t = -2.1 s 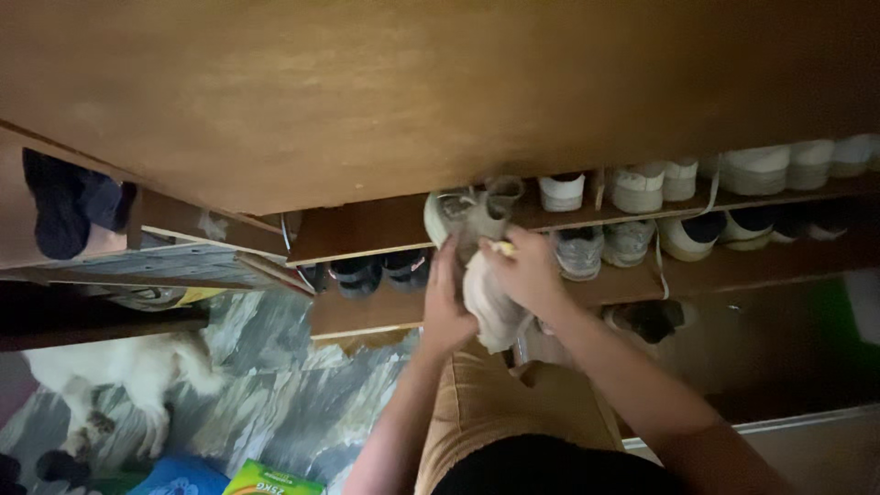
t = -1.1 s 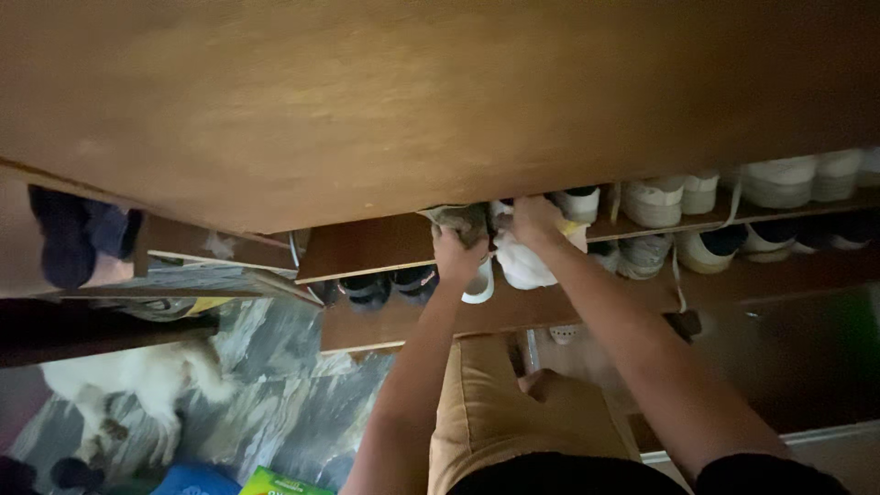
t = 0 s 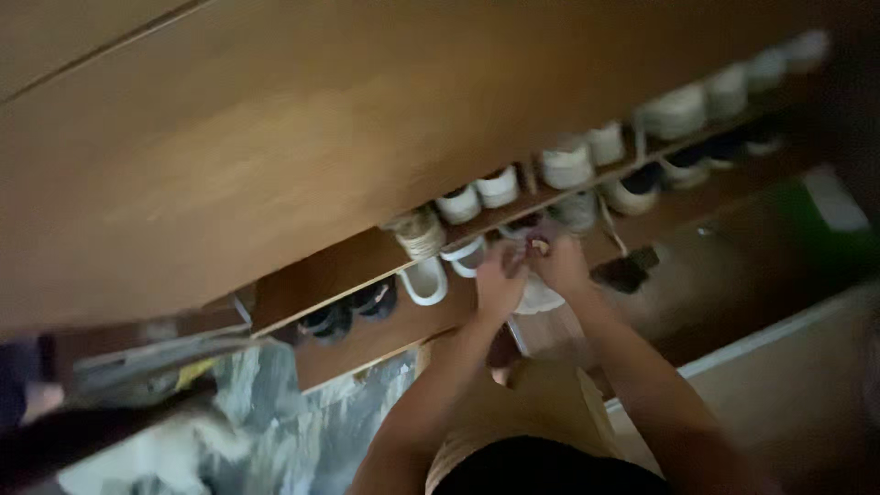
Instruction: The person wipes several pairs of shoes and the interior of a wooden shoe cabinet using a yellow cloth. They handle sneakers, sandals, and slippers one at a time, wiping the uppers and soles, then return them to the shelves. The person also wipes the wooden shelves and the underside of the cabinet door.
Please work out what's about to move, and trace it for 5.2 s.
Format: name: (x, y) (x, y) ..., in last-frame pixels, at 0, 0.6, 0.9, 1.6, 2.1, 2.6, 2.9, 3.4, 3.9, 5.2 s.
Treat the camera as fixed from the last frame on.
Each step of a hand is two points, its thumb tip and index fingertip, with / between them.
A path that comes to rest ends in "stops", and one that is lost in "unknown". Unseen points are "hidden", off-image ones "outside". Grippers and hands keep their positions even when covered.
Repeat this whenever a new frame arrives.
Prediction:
olive high-top sneaker: (627, 271) (627, 271) (627, 271) (635, 297) (603, 306) (619, 287) (624, 278) (632, 266) (592, 275) (686, 231)
yellow and white cloth: (538, 289) (588, 356) (588, 360) (603, 339) (581, 359) (603, 344) (609, 335) (593, 332) (597, 391) (705, 303)
wooden tilt-out shoe cabinet door: (591, 254) (591, 254) (591, 254) (591, 254) (600, 250) (606, 237) (653, 240) (791, 264) stops
left hand: (526, 261)/(512, 243) (621, 315)/(620, 307) (619, 313)/(617, 310) (611, 305)/(607, 295) (547, 288)/(565, 262) (552, 249)/(560, 237) (563, 250)/(577, 229) (645, 279)/(633, 272) (580, 294)/(569, 291) (642, 239)/(667, 246)
right hand: (527, 250)/(531, 236) (617, 321)/(619, 318) (606, 319)/(625, 313) (617, 307)/(624, 321) (581, 329)/(592, 333) (609, 309)/(616, 302) (621, 302)/(629, 295) (597, 306)/(612, 306) (589, 345)/(584, 325) (690, 324)/(686, 301)

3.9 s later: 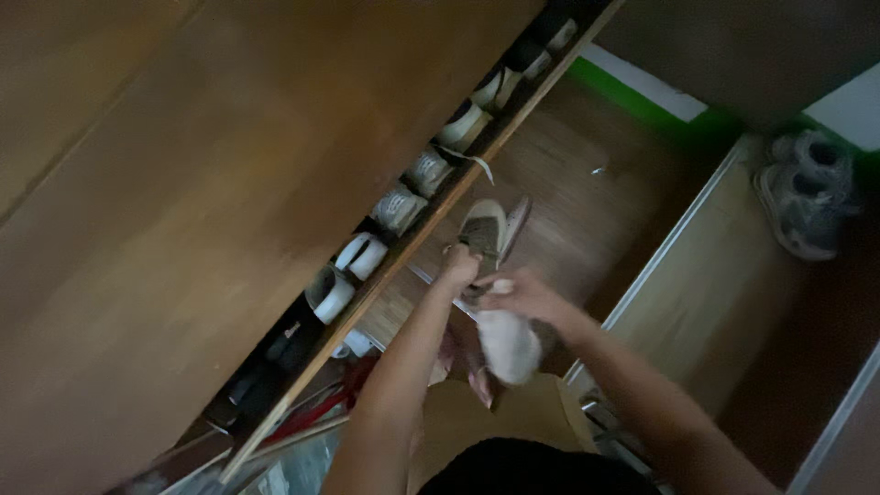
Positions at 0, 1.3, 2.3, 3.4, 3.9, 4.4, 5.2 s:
olive high-top sneaker: (480, 239) (490, 183) (501, 179) (504, 201) (506, 185) (487, 200) (472, 191)
yellow and white cloth: (507, 341) (533, 236) (523, 228) (509, 189) (475, 203) (592, 138) (571, 109)
left hand: (480, 259)/(474, 259) (463, 205)/(490, 199) (497, 190)/(514, 191) (522, 262)/(520, 242) (513, 263)/(512, 252) (502, 266)/(489, 284) (496, 251)/(488, 234)
right hand: (484, 305)/(479, 289) (527, 258)/(520, 240) (503, 236)/(521, 211) (521, 229)/(505, 192) (498, 232)/(481, 202) (593, 153)/(599, 116) (553, 152)/(581, 104)

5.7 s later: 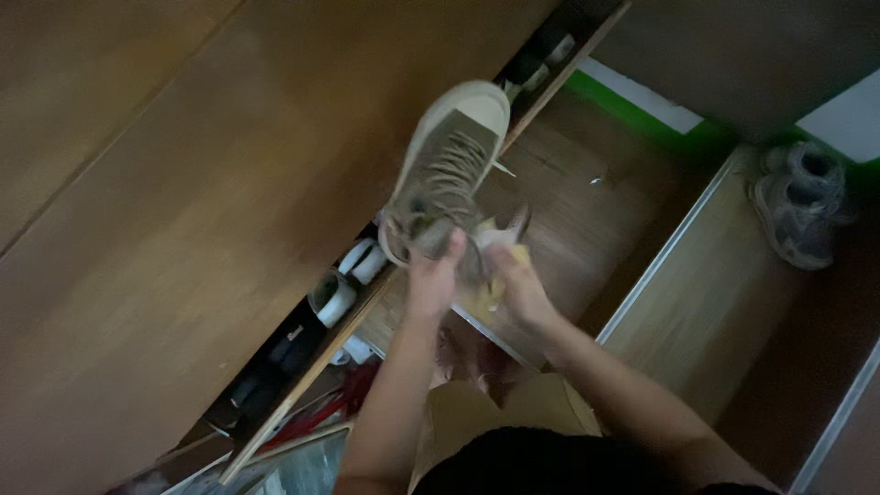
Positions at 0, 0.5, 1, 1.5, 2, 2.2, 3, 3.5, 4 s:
olive high-top sneaker: (447, 172) (461, 174) (474, 169) (436, 181) (479, 190) (463, 201) (451, 228) (454, 240) (460, 225)
yellow and white cloth: (495, 258) (501, 205) (615, 119) (500, 283) (574, 133) (553, 156) (514, 202) (492, 227) (504, 207)
left hand: (461, 232)/(437, 229) (429, 224)/(446, 200) (393, 215)/(422, 193) (397, 221)/(420, 199) (492, 284)/(474, 261) (487, 292)/(486, 271) (464, 282)/(466, 274) (462, 285)/(465, 277) (490, 267)/(478, 258)
right hand: (499, 248)/(481, 244) (493, 242)/(497, 200) (604, 146)/(594, 125) (524, 250)/(523, 243) (555, 181)/(582, 130) (541, 187)/(554, 150) (518, 234)/(511, 200) (491, 272)/(490, 212) (496, 234)/(503, 223)

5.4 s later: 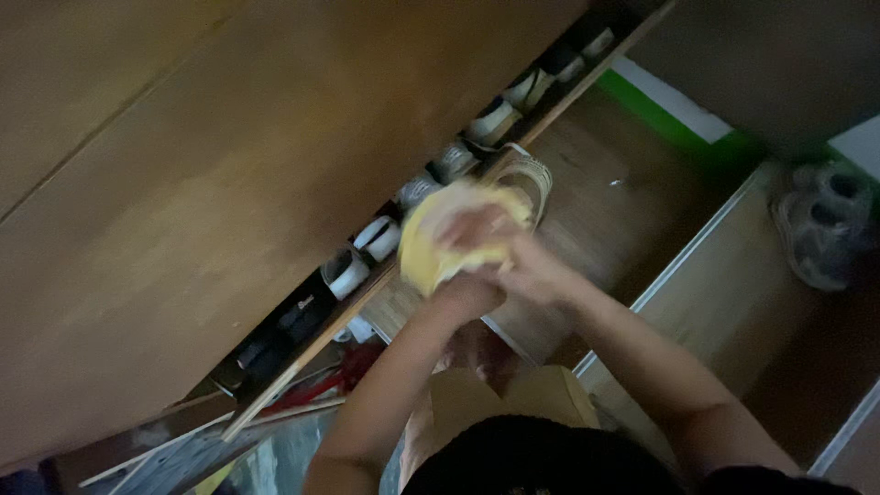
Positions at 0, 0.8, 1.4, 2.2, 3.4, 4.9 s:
olive high-top sneaker: (512, 193) (463, 165) (470, 168) (461, 182) (470, 240) (444, 166)
yellow and white cloth: (457, 234) (602, 217) (501, 232) (505, 188) (521, 220) (487, 258)
left hand: (522, 267)/(507, 270) (401, 176)/(414, 175) (413, 161)/(457, 137) (403, 149)/(449, 129) (502, 195)/(482, 195) (395, 217)/(401, 197)
right hand: (483, 257)/(463, 230) (625, 208)/(607, 220) (504, 253)/(518, 210) (518, 191)/(496, 175) (480, 257)/(489, 219) (488, 307)/(486, 256)

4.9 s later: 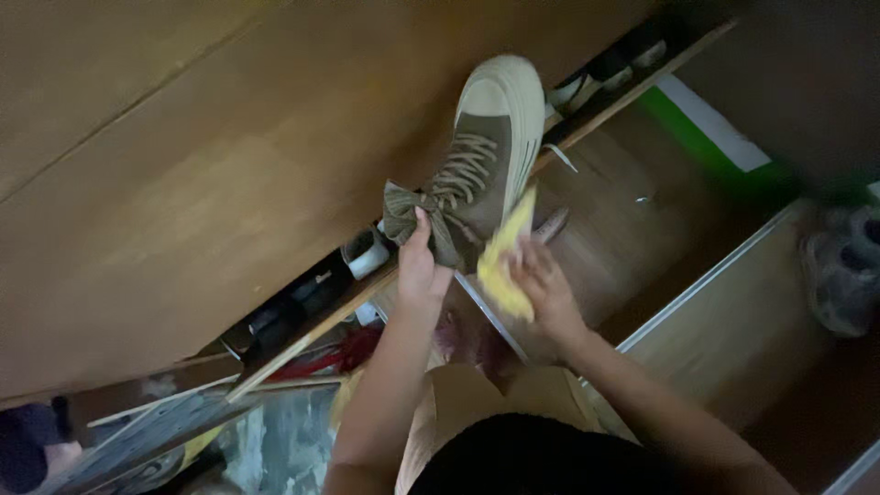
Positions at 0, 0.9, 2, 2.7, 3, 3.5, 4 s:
olive high-top sneaker: (474, 162) (453, 179) (393, 253) (339, 300) (324, 313) stops
yellow and white cloth: (507, 258) (568, 201) (439, 192) (429, 293) (406, 290) (401, 287) (426, 317)
wooden tilt-out shoe cabinet door: (536, 165) (536, 165) (536, 165) (536, 165) (480, 191) (475, 196) (505, 231)
left hand: (420, 208)/(428, 188) (438, 225)/(422, 209) (375, 268)/(363, 267) (320, 320)/(317, 320) (309, 328)/(306, 333) (310, 327)/(308, 333) (316, 327)/(318, 333)
right hand: (503, 308)/(507, 256) (579, 201)/(572, 198) (455, 224)/(442, 193) (398, 243)/(393, 262) (385, 238)/(380, 252) (389, 240)/(386, 252) (418, 284)/(412, 290)

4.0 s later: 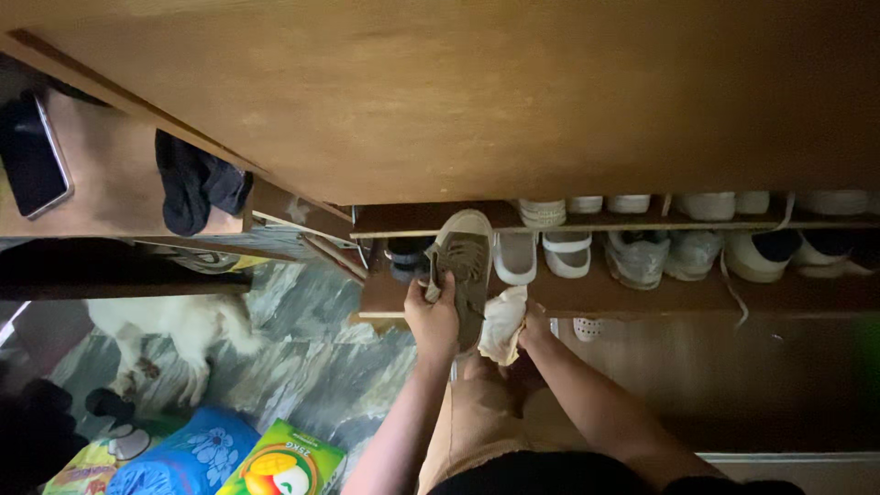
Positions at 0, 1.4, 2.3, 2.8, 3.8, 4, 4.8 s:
olive high-top sneaker: (462, 272) (492, 233) (495, 213) hidden hidden hidden hidden
yellow and white cloth: (503, 325) (503, 335) (496, 330) (508, 279) (585, 386) (600, 375) (610, 402)
wooden tilt-out shoe cabinet door: (612, 300) (622, 313) (628, 304) (627, 244) (650, 276) stops
cream perforated flat shoe: (587, 327) (587, 327) (587, 327) (587, 327) (587, 327) (587, 327) (629, 341)
cream perforated flat shoe: (660, 315) (660, 315) (660, 315) (660, 315) (660, 315) (660, 315) (648, 355)
left hand: (448, 275)/(442, 280) (512, 255)/(445, 216) (508, 222)/(482, 196) (495, 272)/(494, 263) (609, 351)/(606, 349) (611, 338)/(609, 332) (561, 329)/(556, 327)
right hand: (515, 292)/(506, 293) (520, 300)/(513, 296) (519, 297)/(513, 298) (529, 251)/(543, 253) (620, 360)/(617, 365) (616, 348)/(621, 344) (600, 359)/(612, 357)

